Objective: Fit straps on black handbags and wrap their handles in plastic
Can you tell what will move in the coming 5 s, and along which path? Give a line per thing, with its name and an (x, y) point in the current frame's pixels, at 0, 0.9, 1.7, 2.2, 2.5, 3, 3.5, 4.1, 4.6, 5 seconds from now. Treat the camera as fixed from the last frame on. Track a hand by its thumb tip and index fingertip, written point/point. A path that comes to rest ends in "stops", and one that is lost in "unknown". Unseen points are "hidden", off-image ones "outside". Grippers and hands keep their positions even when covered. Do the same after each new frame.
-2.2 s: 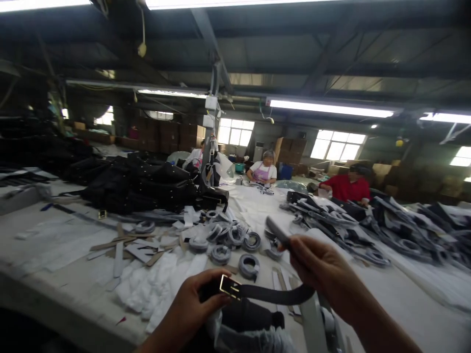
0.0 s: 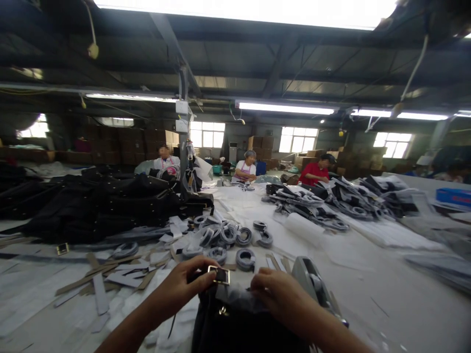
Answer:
black handbag: (239, 329) (241, 322) (241, 322) (241, 322) (241, 322) (241, 322) (248, 312) (239, 327) (241, 335) (244, 336)
black strap with gold buckle: (202, 277) (224, 280) (207, 279) (182, 282) (181, 280) (186, 266) (225, 256) (220, 281) (215, 291) (213, 295)
left hand: (216, 269)/(220, 270) (240, 273)/(231, 283) (201, 295)/(208, 279) (176, 291)/(180, 276) (179, 290)/(185, 272) (183, 267)/(187, 259) (225, 297)/(223, 275) (213, 296)/(216, 281) (214, 308)/(216, 289) (216, 307)/(217, 289)
right hand: (261, 288)/(254, 292) (261, 268)/(247, 265) (249, 269)/(229, 250) (219, 259)/(216, 262) (205, 281)/(206, 285) (197, 268)/(209, 278) (226, 256)/(231, 267) (227, 280)/(234, 296) (219, 292)/(230, 309) (220, 291)/(229, 305)

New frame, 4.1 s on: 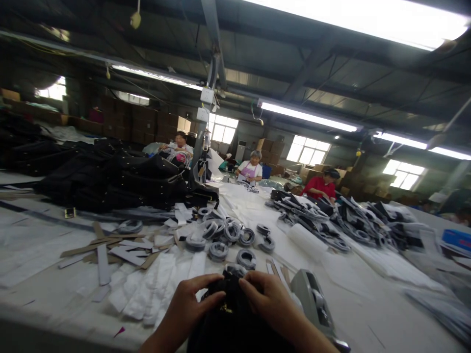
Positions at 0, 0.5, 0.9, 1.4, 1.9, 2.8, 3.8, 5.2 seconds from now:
black handbag: (239, 329) (240, 336) (244, 338) (243, 339) (243, 341) (232, 341) (245, 336) outside
black strap with gold buckle: (232, 279) (226, 288) (223, 292) (223, 294) (220, 298) (222, 291) (170, 299) (237, 286)
left hand: (224, 293)/(226, 279) (224, 305)/(226, 287) (226, 305)/(228, 287) (222, 308)/(223, 291) (226, 312)/(227, 296) (215, 286)/(216, 276) (99, 300)/(106, 295) (258, 285)/(244, 296)
right hand: (240, 280)/(245, 298) (231, 291)/(240, 310) (232, 290)/(239, 306) (229, 295)/(240, 312) (227, 298)/(238, 312) (224, 313)/(229, 290) (226, 302)/(226, 292) (267, 294)/(262, 273)

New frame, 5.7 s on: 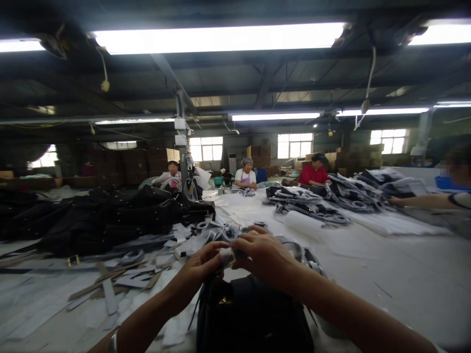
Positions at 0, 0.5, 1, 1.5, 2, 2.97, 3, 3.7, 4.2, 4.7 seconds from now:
black handbag: (252, 316) (244, 326) (249, 330) (251, 333) (256, 332) (252, 337) (253, 337) (251, 338) (248, 333) (250, 341)
black strap with gold buckle: (213, 265) (208, 273) (214, 281) (209, 302) (218, 289) (222, 291) (222, 291) (223, 292) stops
clear plastic handle sleeve: (288, 245) (272, 237) (271, 230) (267, 238) stops
left hand: (226, 253)/(231, 246) (218, 260)/(226, 257) (223, 272)/(231, 266) (201, 318)/(206, 308) (208, 305)/(210, 302) (207, 304)/(206, 301) (207, 304)/(206, 301) (210, 305)/(209, 303) (210, 300)/(211, 294) (209, 316)/(211, 303)
right hand: (233, 268)/(231, 252) (228, 256)/(224, 269) (238, 236)/(231, 243) (211, 314)/(216, 310) (220, 311)/(213, 305) (215, 313)/(213, 303) (215, 314)/(213, 304) (213, 315)/(215, 301) (214, 311)/(212, 301) (211, 309)/(214, 303)

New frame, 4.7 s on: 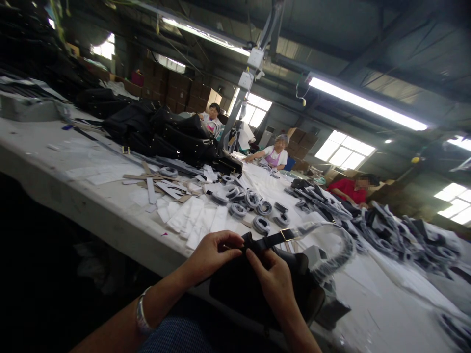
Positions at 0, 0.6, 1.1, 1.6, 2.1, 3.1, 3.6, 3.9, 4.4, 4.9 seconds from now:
black handbag: (263, 286) (262, 289) (259, 288) (260, 287) (258, 287) (259, 295) (266, 284) (268, 285) (284, 287) (298, 315)
black strap with gold buckle: (258, 244) (256, 242) (255, 245) (255, 248) (255, 246) (260, 254) (255, 247) (258, 247) (269, 243) (281, 258)
left hand: (242, 252)/(244, 244) (241, 248)/(245, 239) (244, 250)/(243, 242) (243, 254)/(243, 245) (245, 251)/(242, 245) (244, 262)/(246, 256) (243, 249)/(253, 229) (245, 251)/(260, 248) (269, 256)/(264, 255) (273, 262)/(268, 277)
right hand: (248, 250)/(245, 245) (247, 253)/(245, 248) (248, 254)/(247, 247) (248, 253)/(249, 247) (248, 254)/(248, 251) (249, 261)/(249, 256) (256, 275)/(251, 257) (266, 295)/(249, 280) (286, 283)/(267, 269) (281, 262)/(274, 248)

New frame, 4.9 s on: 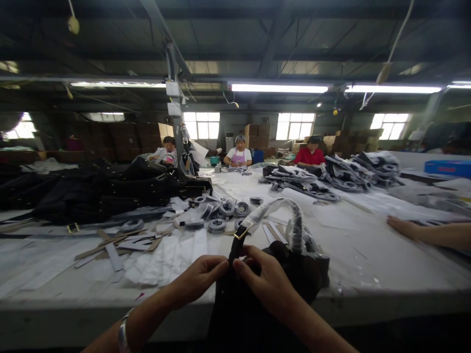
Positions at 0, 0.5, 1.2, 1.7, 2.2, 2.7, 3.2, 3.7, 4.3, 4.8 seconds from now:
black handbag: (265, 299) (267, 294) (262, 266) (259, 266) (257, 268) (259, 271) (259, 271) (257, 268) (262, 269) (261, 274)
black strap with gold buckle: (233, 257) (239, 255) (224, 242) (223, 241) (221, 242) (219, 241) (219, 246) stops
clear plastic handle sleeve: (283, 202) (283, 202) (283, 202) (279, 190) (280, 192) (276, 192) (274, 194) (266, 194) (254, 201) (259, 190)
left hand: (231, 263)/(237, 279) (228, 306)/(234, 279) (224, 202)/(230, 197) (242, 210)/(249, 210) (247, 210)/(252, 208) (225, 238)/(231, 229) (223, 222)/(231, 217) (250, 187)/(251, 188) (236, 189)/(233, 194) (239, 186)/(236, 185)
right hand: (235, 260)/(232, 249) (235, 247)/(230, 250) (231, 226)/(226, 218) (232, 222)/(225, 230) (225, 246)/(219, 241) (238, 228)/(234, 219) (225, 250)/(216, 245) (280, 222)/(282, 212) (286, 237)/(280, 230) (285, 245)/(280, 243)

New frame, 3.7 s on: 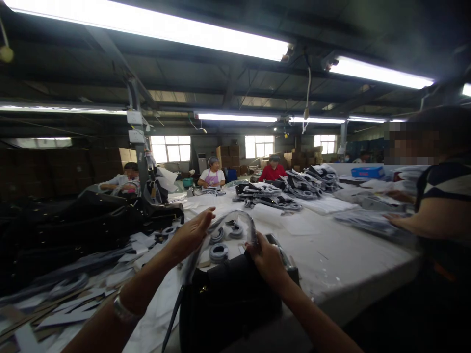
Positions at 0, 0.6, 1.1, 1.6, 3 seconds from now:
clear plastic handle sleeve: (232, 216) (221, 225) (226, 212) (235, 210) (221, 206)
left hand: (214, 212)/(218, 211) (201, 216)/(199, 221) (204, 212)/(203, 211) (239, 215)/(241, 221) (194, 240)/(199, 241)
right hand: (250, 241)/(251, 230) (257, 255)/(251, 250) (257, 264)/(252, 263) (261, 262)/(256, 260) (249, 221)/(246, 229)

